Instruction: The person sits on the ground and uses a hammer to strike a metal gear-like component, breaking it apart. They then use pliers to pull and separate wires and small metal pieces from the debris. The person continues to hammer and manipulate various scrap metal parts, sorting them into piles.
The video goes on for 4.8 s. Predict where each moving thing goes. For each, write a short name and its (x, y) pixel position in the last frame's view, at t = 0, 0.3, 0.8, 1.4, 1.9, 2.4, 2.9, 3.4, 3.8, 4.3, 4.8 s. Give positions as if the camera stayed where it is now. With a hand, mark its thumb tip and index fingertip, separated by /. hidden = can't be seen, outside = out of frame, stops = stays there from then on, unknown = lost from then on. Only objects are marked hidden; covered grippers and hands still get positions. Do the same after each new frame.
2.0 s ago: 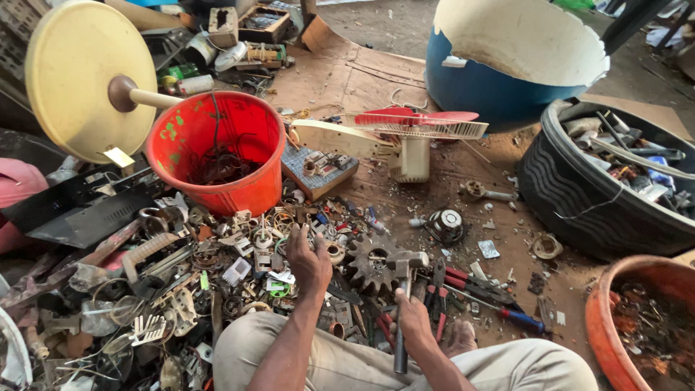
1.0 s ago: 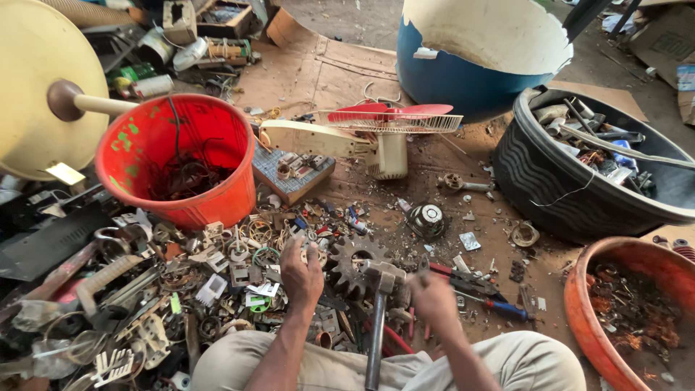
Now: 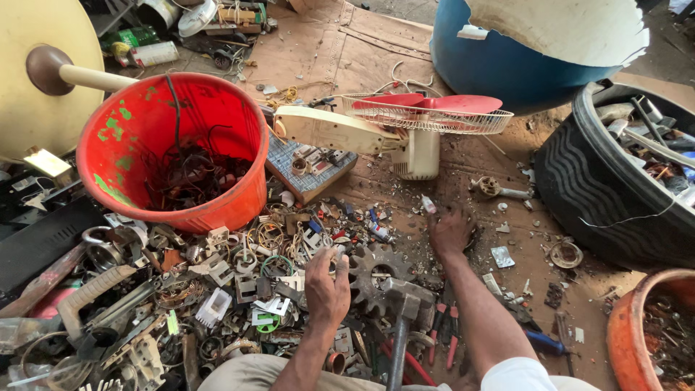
steel-handled hammer: (404, 328) (404, 328) (404, 328) (404, 328) (404, 328) (400, 323) (393, 322) (405, 324) (391, 304) (388, 297) (388, 295)
small white cylindrical capacitor: (428, 204) (381, 220) (375, 234) (376, 239) (376, 239) (376, 239) (385, 229) (356, 282) (356, 284) (353, 284) (352, 279)
left hand: (345, 258)/(336, 250) (344, 257)/(335, 251) (342, 255)/(333, 249) (336, 253)/(328, 247) (334, 255)/(328, 250) (365, 249)/(358, 237) (377, 225)/(372, 223) (351, 289)/(343, 277) stops
right hand: (429, 213)/(440, 208) (391, 227)/(393, 222) (389, 228)/(390, 234) (477, 250)/(483, 246) (430, 334)/(433, 331) (384, 347)/(395, 343) (380, 348)/(395, 342) (399, 325)/(398, 336) (390, 320)/(400, 312) (393, 310)/(397, 307) (396, 312)/(398, 298)

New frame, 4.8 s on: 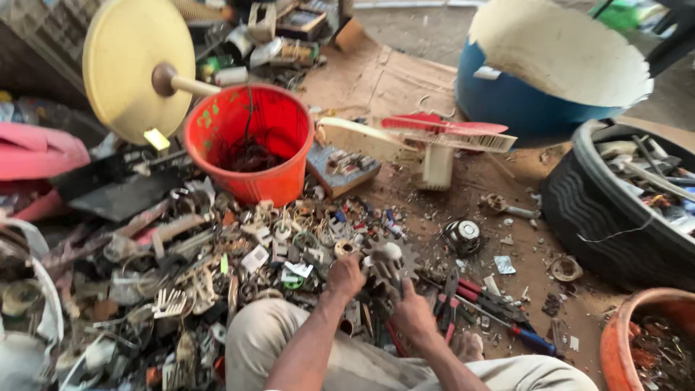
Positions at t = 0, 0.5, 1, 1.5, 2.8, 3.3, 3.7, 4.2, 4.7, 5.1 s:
steel-handled hammer: (395, 277) (406, 280) (449, 272) (429, 273) (406, 276) (400, 274) (390, 265) (391, 256) (402, 282) (406, 294)
small white cylindrical capacitor: (366, 262) (370, 262) (367, 263) (370, 265) (369, 264) (369, 260) (367, 258) (367, 259) (352, 258) (353, 275)
left hand: (365, 271)/(362, 263) (367, 269)/(363, 262) (360, 266)/(359, 259) (366, 266)/(370, 262) (374, 271)/(361, 261) (371, 264)/(360, 261) (369, 262)/(363, 258) (370, 264)/(363, 261) (355, 245)/(355, 247) (357, 258)/(367, 250)
right hand: (400, 288)/(403, 278) (405, 287)/(405, 287) (429, 278)/(430, 282) (420, 280)/(417, 286) (399, 288)/(399, 291) (392, 290)/(402, 284) (391, 282)/(399, 275) (393, 279)/(399, 269) (398, 285)/(398, 298) (395, 302)/(406, 294)

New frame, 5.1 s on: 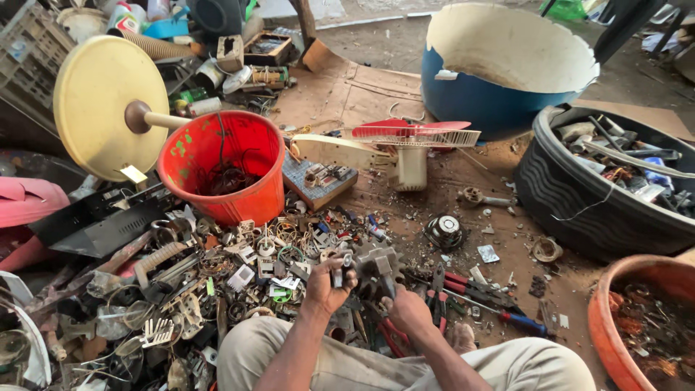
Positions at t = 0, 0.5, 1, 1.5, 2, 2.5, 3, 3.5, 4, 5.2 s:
red-handled pliers: (438, 296) (438, 296) (435, 297) (436, 294) (413, 301) (380, 326) (384, 330) (386, 321) (430, 297) (432, 308)
small white cylindrical capacitor: (338, 276) (346, 293) (350, 291) (351, 291) (348, 283) (347, 285) (354, 285) (351, 288) (346, 290) (354, 293)
left hand: (340, 259)/(349, 251) (348, 282)/(351, 271) (351, 276)/(356, 268) (353, 275)/(358, 267) (350, 267)/(355, 259) (354, 270)/(358, 262) (364, 279)/(368, 272) (353, 267)/(359, 264) (350, 273)/(350, 267) (357, 271)/(366, 266)
right hand: (384, 298)/(394, 290) (472, 275)/(476, 272) (438, 312)/(438, 304) (437, 294)/(445, 309) (422, 329)/(410, 287) (383, 350)/(367, 324) (383, 347)/(372, 329) (387, 349)/(378, 322) (427, 307)/(438, 305) (393, 308)/(392, 291)

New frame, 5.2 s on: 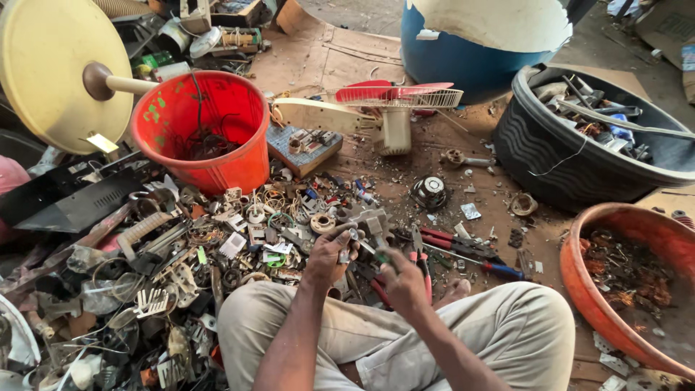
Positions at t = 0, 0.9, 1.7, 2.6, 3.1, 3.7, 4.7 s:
small white cylindrical capacitor: (345, 253) (351, 259) (351, 260) (353, 260) (351, 264) (358, 264) (364, 267)
left hand: (347, 231)/(356, 227) (353, 237)/(361, 234) (345, 238)/(352, 232) (347, 239)/(353, 233) (346, 240)/(355, 238) (351, 240)/(356, 235) (366, 245)/(372, 240)
right hand: (384, 264)/(383, 248) (375, 262)/(376, 257) (369, 267)/(372, 256) (369, 267)/(373, 257) (371, 270)/(369, 261) (374, 266)/(370, 262) (375, 257)/(376, 249)

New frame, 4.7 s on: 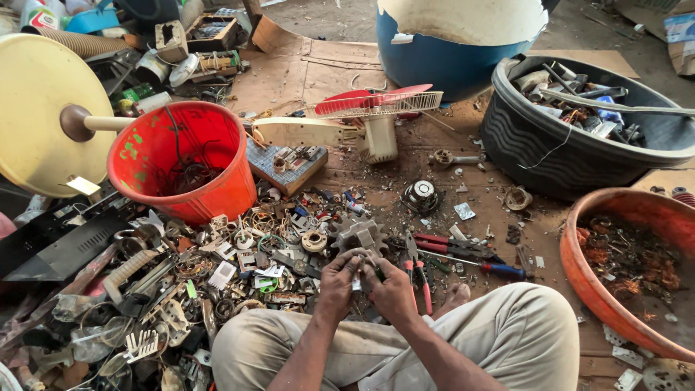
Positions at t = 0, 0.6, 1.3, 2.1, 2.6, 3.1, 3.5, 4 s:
left hand: (356, 257)/(362, 252) (347, 252)/(356, 247) (350, 254)/(359, 249) (356, 259)/(363, 256) (358, 259)/(367, 263) (354, 258)/(365, 265) (357, 261)/(366, 271) (348, 253)/(358, 261)
right hand: (366, 269)/(367, 261) (370, 283)/(371, 270) (370, 281)/(372, 268) (374, 283)/(373, 280) (375, 280)/(377, 286) (376, 285)/(376, 285) (372, 290)/(376, 285) (372, 282)/(370, 279)

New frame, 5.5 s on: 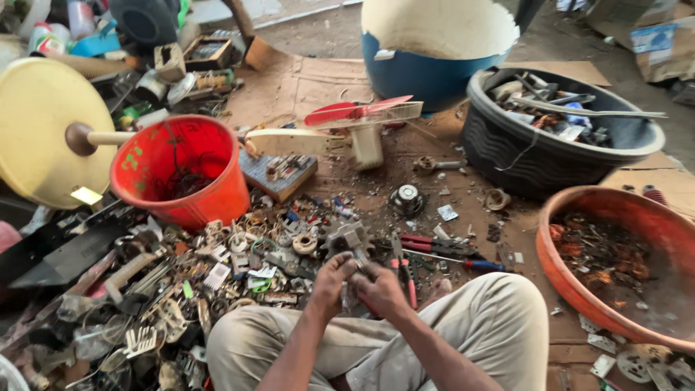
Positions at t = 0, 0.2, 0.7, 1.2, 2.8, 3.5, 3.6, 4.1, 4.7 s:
small white cylindrical capacitor: (347, 293) (348, 301) (408, 238) hidden hidden hidden hidden hidden hidden
small green-handled screwdriver: (365, 274) (364, 278) (471, 244) hidden hidden hidden hidden hidden hidden
left hand: (349, 259)/(353, 258) (345, 266)/(356, 272) (395, 223)/(401, 216) (462, 120)/(505, 123) (297, 262)/(295, 259) (328, 247)/(323, 243) (329, 233)/(324, 230) (350, 220)/(357, 210) (288, 247)/(288, 242)
right hand: (358, 278)/(355, 272) (357, 283)/(355, 274) (459, 249)/(455, 247) (435, 255)/(429, 256) unknown

